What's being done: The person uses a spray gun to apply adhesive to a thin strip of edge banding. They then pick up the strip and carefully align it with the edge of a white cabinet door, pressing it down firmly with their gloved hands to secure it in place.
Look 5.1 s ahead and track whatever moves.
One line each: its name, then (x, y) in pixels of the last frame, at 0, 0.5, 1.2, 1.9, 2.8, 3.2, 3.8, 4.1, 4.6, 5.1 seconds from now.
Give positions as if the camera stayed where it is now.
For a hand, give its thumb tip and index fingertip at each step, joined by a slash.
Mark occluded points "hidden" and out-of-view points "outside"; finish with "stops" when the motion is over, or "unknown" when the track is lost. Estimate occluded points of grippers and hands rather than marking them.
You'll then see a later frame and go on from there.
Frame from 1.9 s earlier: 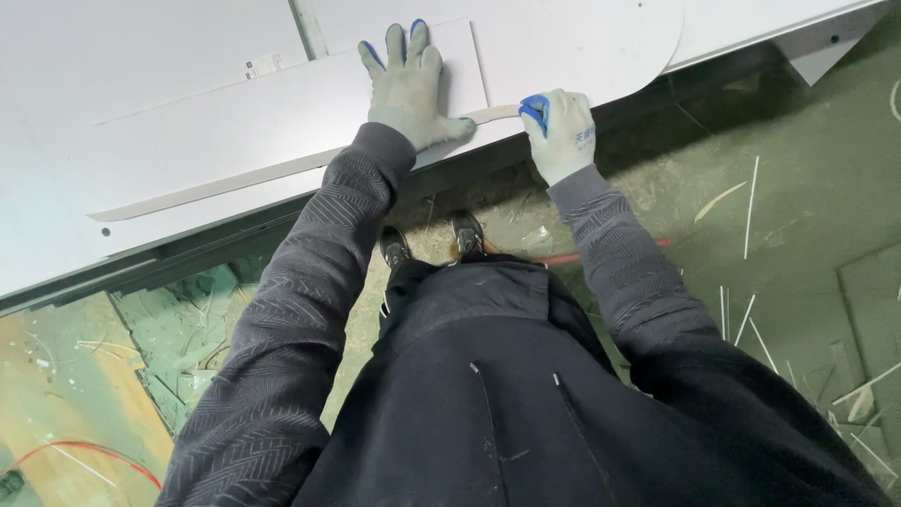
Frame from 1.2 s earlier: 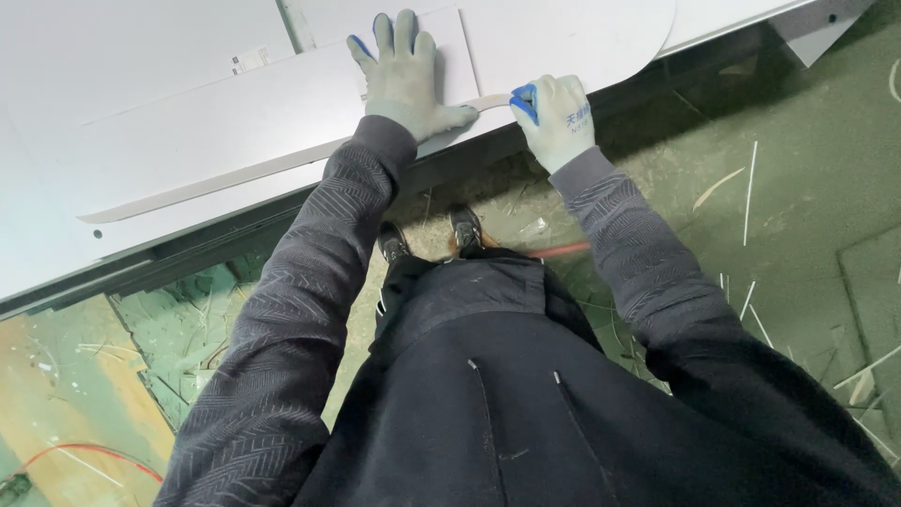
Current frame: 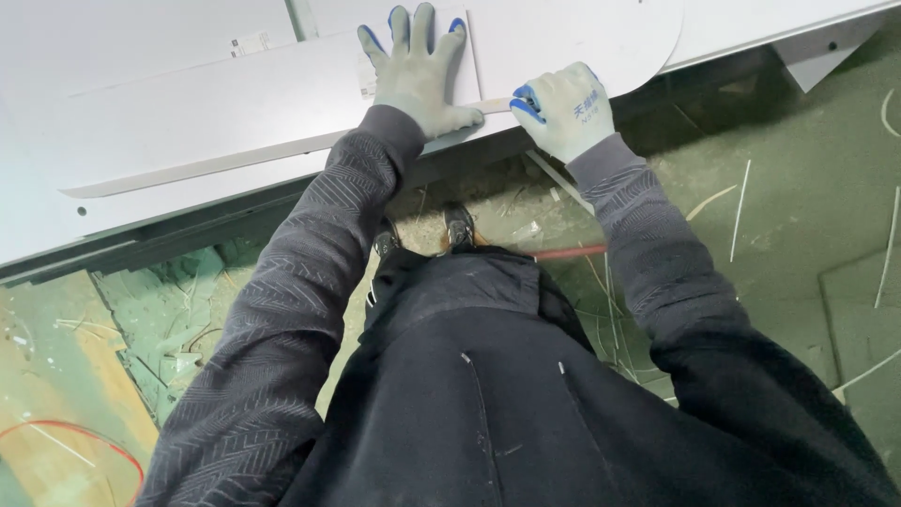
left hand: (481, 120)/(458, 32) (481, 124)/(458, 32) (466, 134)/(457, 38) (344, 158)/(316, 67) (346, 158)/(324, 73) (283, 186)/(255, 90) (244, 202)/(213, 108) (205, 212)/(172, 127) (161, 226)/(129, 135) (151, 229)/(121, 149)
right hand: (514, 100)/(531, 102) (548, 52)/(537, 69) (486, 123)/(481, 24) (457, 120)/(412, 4) (378, 162)/(341, 38) (381, 160)/(349, 43) (328, 182)/(275, 68) (303, 186)/(265, 72) (262, 203)/(212, 88) (207, 221)/(151, 110)

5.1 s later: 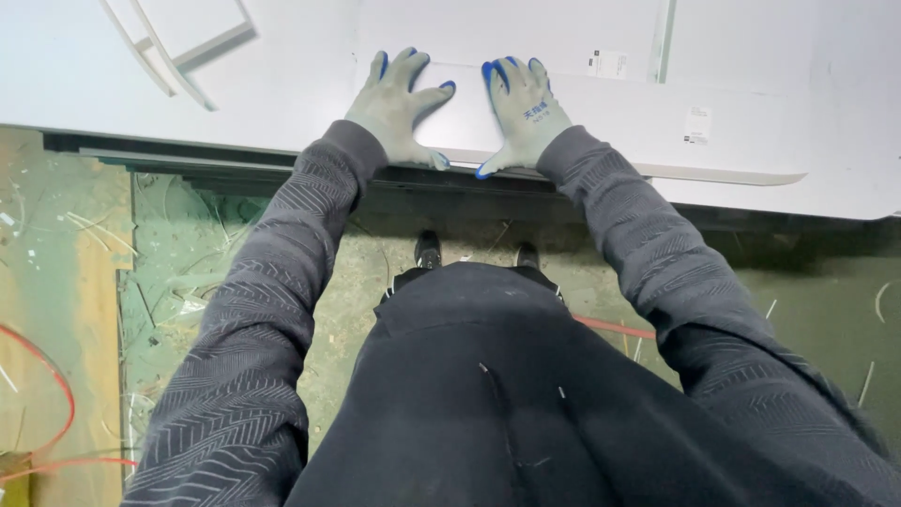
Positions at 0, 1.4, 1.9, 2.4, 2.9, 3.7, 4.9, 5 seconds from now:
long white cabinet panel: (577, 115) (577, 115) (577, 115) (577, 115) (577, 115) (577, 115) (592, 103) (594, 97)
thin beige edge banding strip: (572, 165) (572, 165) (572, 165) (572, 165) (572, 165) (572, 165) (592, 149) (594, 147)
left hand: (446, 166)/(450, 84) (400, 178)/(431, 119) (402, 181)/(421, 137) (396, 176)/(438, 105) (404, 187)/(429, 123) (398, 176)/(433, 106) (557, 154)/(556, 139) (581, 165)/(582, 128)
right hand: (476, 178)/(492, 63) (391, 165)/(403, 58) (390, 172)/(412, 54) (438, 172)/(463, 56) (386, 171)/(404, 53) (482, 172)/(523, 61) (751, 94)/(792, 45) (747, 95)/(781, 53)

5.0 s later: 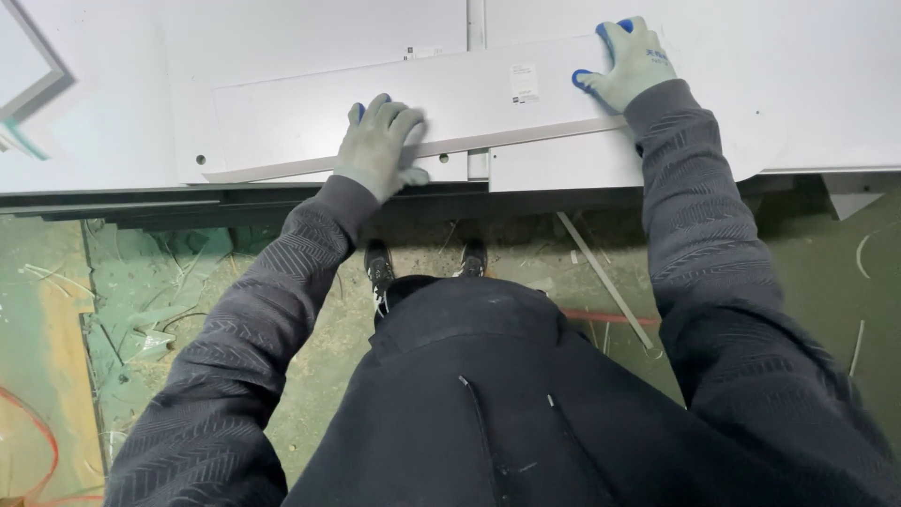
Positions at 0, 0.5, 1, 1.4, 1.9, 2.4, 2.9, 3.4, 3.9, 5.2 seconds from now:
left hand: (421, 167)/(413, 130) (455, 144)/(460, 144) (516, 165)/(506, 122) (538, 134)/(544, 135) (549, 140)/(542, 135) (567, 156)/(543, 136) (579, 143)/(581, 108) (576, 133)/(578, 133) (537, 164)/(538, 98) (280, 162)/(240, 104)
right hand: (577, 75)/(605, 27) (573, 84)/(599, 43) (571, 145)/(574, 84) (579, 136)/(583, 139) (579, 139)/(581, 142) (637, 105)/(629, 80) (601, 134)/(606, 138) (604, 136)/(607, 139) (598, 144)/(614, 137) (293, 169)/(284, 60)

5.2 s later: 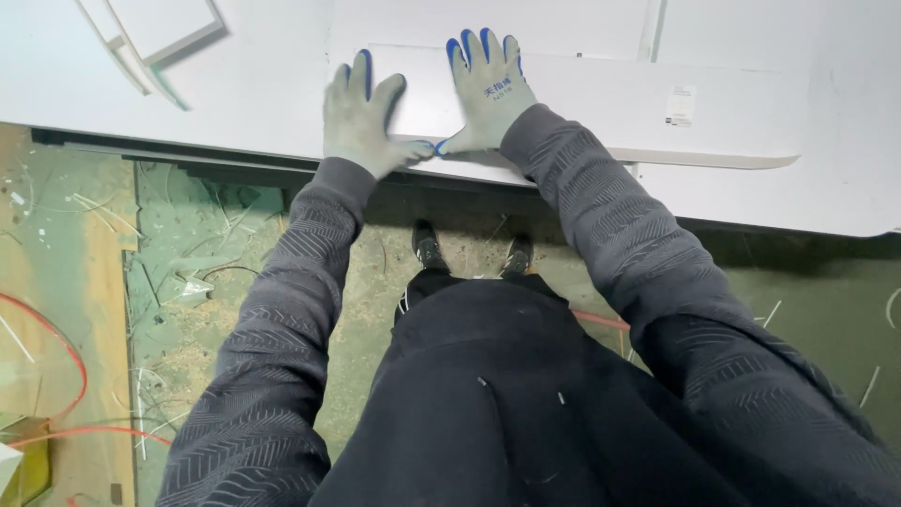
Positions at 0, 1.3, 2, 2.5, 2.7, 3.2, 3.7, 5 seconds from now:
left hand: (428, 147)/(401, 82) (379, 170)/(389, 96) (489, 173)/(506, 87) (617, 194)/(651, 114) (646, 196)/(667, 125) (688, 204)/(670, 131) (675, 202)/(712, 131) (717, 214)/(728, 145)
right hand: (437, 156)/(453, 43) (350, 140)/(380, 37) (564, 190)/(623, 87) (678, 209)/(736, 110) (678, 206)/(738, 107) (680, 202)/(742, 100) (708, 209)/(770, 120) (721, 215)/(770, 124)

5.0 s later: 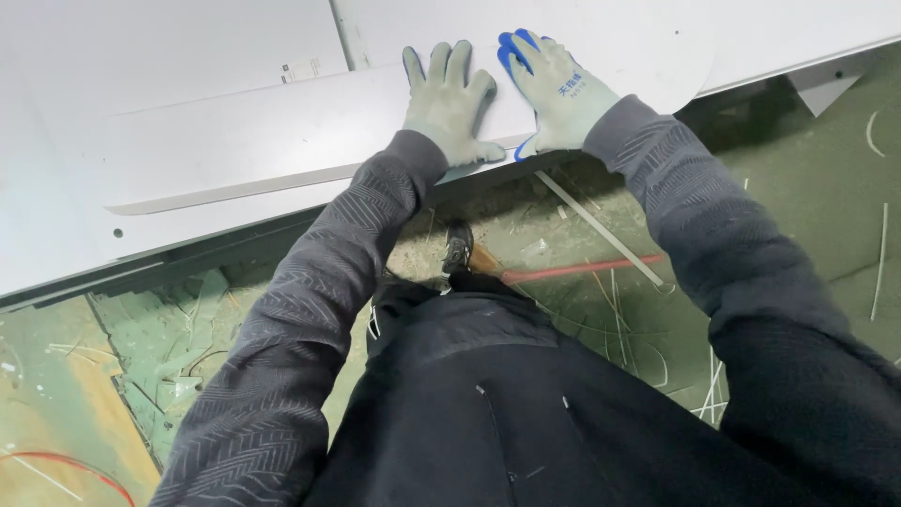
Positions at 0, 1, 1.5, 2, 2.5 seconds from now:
long white cabinet panel: (317, 124) (306, 132) (353, 111) (241, 211) (130, 459)
thin beige edge banding strip: (328, 175) (320, 173) (359, 160) (249, 262) (134, 494)
left hand: (502, 156)/(481, 84) (384, 231)/(370, 221) (364, 298)/(356, 292) (166, 401)/(165, 374) outside
right hand: (509, 155)/(501, 48) (381, 101)/(390, 62) (363, 93)/(389, 54) (293, 200)/(331, 198) (114, 427)/(168, 409)

